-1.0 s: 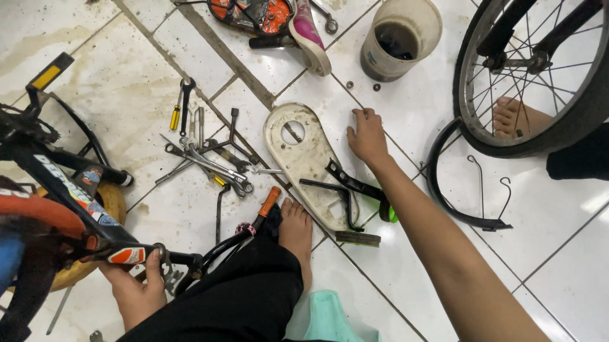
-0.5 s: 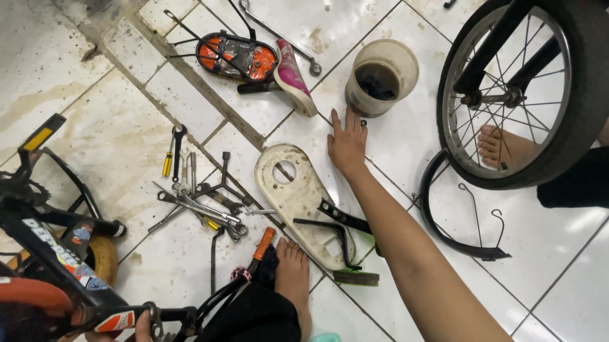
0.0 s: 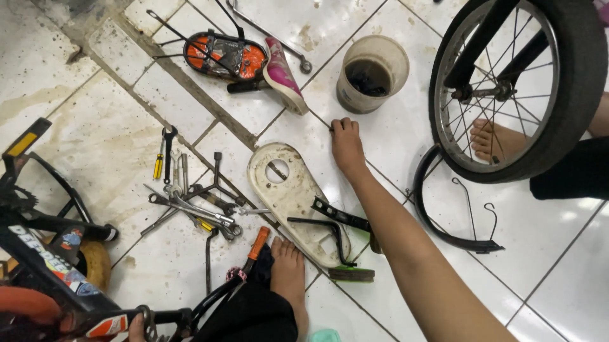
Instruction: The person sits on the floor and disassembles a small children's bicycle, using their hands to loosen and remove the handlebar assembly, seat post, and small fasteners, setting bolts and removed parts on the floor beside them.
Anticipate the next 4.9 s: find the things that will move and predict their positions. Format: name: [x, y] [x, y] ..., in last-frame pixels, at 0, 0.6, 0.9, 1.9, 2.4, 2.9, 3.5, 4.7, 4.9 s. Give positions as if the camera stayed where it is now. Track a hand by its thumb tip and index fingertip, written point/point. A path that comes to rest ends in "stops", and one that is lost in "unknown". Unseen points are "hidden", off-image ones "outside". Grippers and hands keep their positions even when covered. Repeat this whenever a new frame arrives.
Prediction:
small children's bicycle: [48, 280] [29, 287] [31, 295] [38, 289] [42, 282] [27, 296] [73, 268] [69, 235] [30, 287]
green training wheel with black bracket: [354, 222] [354, 222] [354, 222] [354, 222] [345, 235] [319, 276] hidden hidden hidden
small metal nut: [332, 128] [297, 184] [305, 185] [329, 185] hidden hidden hidden hidden hidden
left hand: [261, 264]/[264, 254] [136, 323]/[93, 319] [135, 324]/[92, 316] [133, 323]/[86, 316] [143, 314]/[95, 315] [130, 317]/[79, 319] [135, 323]/[97, 320] unknown
right hand: [331, 134]/[332, 128] [301, 190]/[299, 183] [275, 202]/[270, 196] [333, 191]/[335, 187] [338, 209]/[341, 199] [285, 220]/[286, 200] [157, 280]/[157, 240] [111, 319]/[130, 305] [101, 325]/[127, 311]

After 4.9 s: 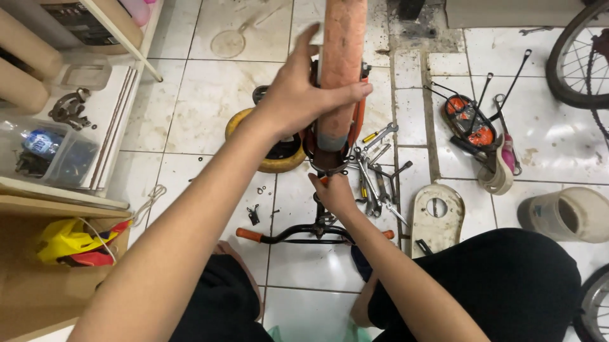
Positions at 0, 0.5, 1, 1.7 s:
left hand: [362, 91]/[316, 30] [333, 56]/[321, 55] [334, 77]/[322, 75] [282, 185]/[279, 173]
right hand: [312, 178]/[323, 186] [312, 163]/[318, 163] [305, 164]/[310, 154] [332, 178]/[344, 167]

